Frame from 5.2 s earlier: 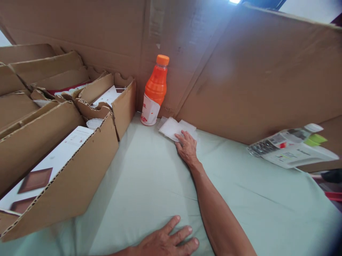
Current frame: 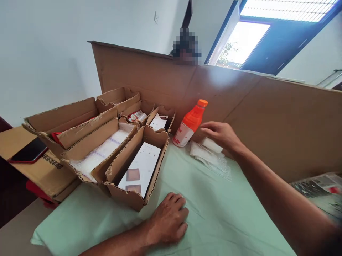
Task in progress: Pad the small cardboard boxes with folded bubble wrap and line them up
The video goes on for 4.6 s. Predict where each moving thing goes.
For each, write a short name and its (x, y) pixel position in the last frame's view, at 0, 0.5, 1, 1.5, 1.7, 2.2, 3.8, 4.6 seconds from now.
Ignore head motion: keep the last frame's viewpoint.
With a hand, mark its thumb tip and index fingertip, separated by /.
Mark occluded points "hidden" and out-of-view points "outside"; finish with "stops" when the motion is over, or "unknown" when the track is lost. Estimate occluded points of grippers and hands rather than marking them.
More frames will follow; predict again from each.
folded bubble wrap piece: hidden hidden hidden (153, 126) (189, 118) (199, 150) stops
left hand: (188, 229)/(185, 219) (187, 228)/(185, 216) (187, 225)/(185, 215) (186, 225)/(185, 217) (185, 227)/(187, 218) (167, 230)/(193, 220) (157, 110)/(159, 110) (150, 104)/(147, 99)
right hand: (201, 131)/(198, 132) (158, 132)/(151, 132) (148, 135)/(149, 131) (150, 123)/(153, 126) (201, 112)/(197, 116) (203, 160)/(199, 155) (221, 148)/(230, 142) (201, 158)/(203, 152)

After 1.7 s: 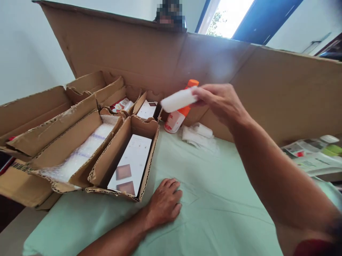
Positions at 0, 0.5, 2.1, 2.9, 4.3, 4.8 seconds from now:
folded bubble wrap piece: (179, 100) (190, 133) (194, 136) stops
folded bubble wrap piece: hidden hidden hidden (134, 88) (203, 134) (205, 134)
left hand: (180, 205)/(181, 197) (161, 230)/(188, 216) (141, 93)/(143, 93) (132, 88)/(129, 80) (110, 80)/(105, 75) unknown
right hand: (191, 91)/(187, 97) (194, 142)/(190, 137) (211, 128)/(219, 121) (192, 140)/(194, 134) (203, 141)/(201, 132) (202, 141)/(199, 134)

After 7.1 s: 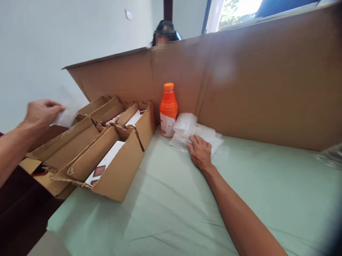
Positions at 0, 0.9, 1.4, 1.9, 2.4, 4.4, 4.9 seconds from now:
small cardboard box with a long white carton: (106, 165) (106, 165) (106, 165) (106, 165) (114, 168) (207, 204) (213, 206)
long bubble wrap strip: (66, 110) (189, 130) (187, 132) (186, 132) (188, 133) stops
left hand: (74, 107)/(71, 111) (197, 123)/(193, 122) (191, 136)/(193, 130) (188, 134)/(190, 124) (129, 147)/(133, 131) (166, 203)/(165, 187) (169, 212)/(158, 180)
right hand: (190, 143)/(190, 137) (198, 140)/(200, 129) (195, 143)/(195, 134) (194, 142)/(196, 133) (196, 142)/(196, 133) (245, 181)/(237, 178) (199, 140)/(198, 140)

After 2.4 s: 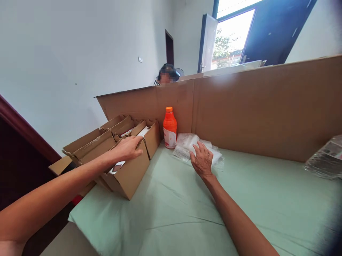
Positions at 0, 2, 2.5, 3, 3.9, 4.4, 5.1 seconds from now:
small cardboard box with a long white carton: (126, 169) (200, 200) (207, 205) (200, 199) (188, 187) (189, 177) (192, 160)
long bubble wrap strip: (186, 144) (186, 144) (186, 144) (193, 128) outside stops
left hand: (140, 150)/(143, 140) (167, 201)/(167, 190) (170, 210)/(161, 184) unknown
right hand: (191, 151)/(191, 145) (224, 176)/(221, 177) (195, 151)/(194, 152) (208, 128)/(209, 116) (264, 240)/(260, 238) (211, 205)/(214, 203) (239, 198)/(234, 191)

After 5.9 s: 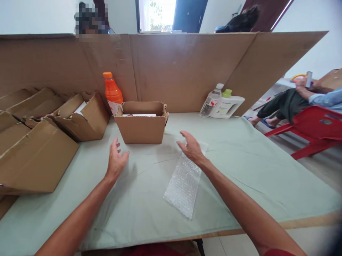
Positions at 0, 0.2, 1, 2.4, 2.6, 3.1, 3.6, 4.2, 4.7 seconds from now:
long bubble wrap strip: (186, 179) (186, 179) (186, 178) (170, 194) (166, 204) (147, 201) (146, 193) (141, 194) (140, 193)
left hand: (129, 150)/(118, 137) (133, 141)/(124, 129) (170, 204)/(179, 194) (160, 181)/(167, 182) (154, 186)/(160, 187) (131, 242)/(139, 201) (142, 211)/(144, 191) (141, 213)/(144, 199) (139, 222)/(144, 204)
right hand: (178, 142)/(178, 132) (160, 140)/(160, 131) (195, 146)/(191, 143) (182, 237)/(172, 234) (177, 247)/(166, 232) (160, 239)/(150, 215) (164, 232)/(157, 223) (170, 216)/(163, 207) (160, 214)/(152, 209)

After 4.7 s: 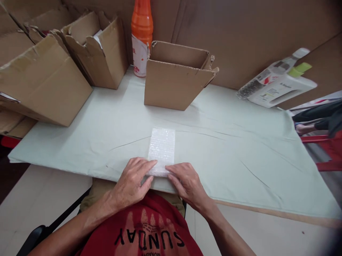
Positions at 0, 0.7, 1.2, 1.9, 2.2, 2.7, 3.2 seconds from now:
long bubble wrap strip: (162, 151) (163, 153) (159, 168) (163, 154) (165, 155) (179, 158) (192, 158)
left hand: (150, 174)/(157, 162) (145, 164)/(140, 147) (152, 167)/(147, 147) (159, 170)/(151, 143) (156, 164)/(152, 142) (165, 160)/(173, 137) (164, 72)/(176, 47)
right hand: (169, 173)/(163, 168) (170, 165)/(167, 159) (174, 166)/(175, 149) (159, 170)/(164, 155) (167, 164)/(167, 155) (181, 159)/(180, 157) (199, 156)/(194, 147)

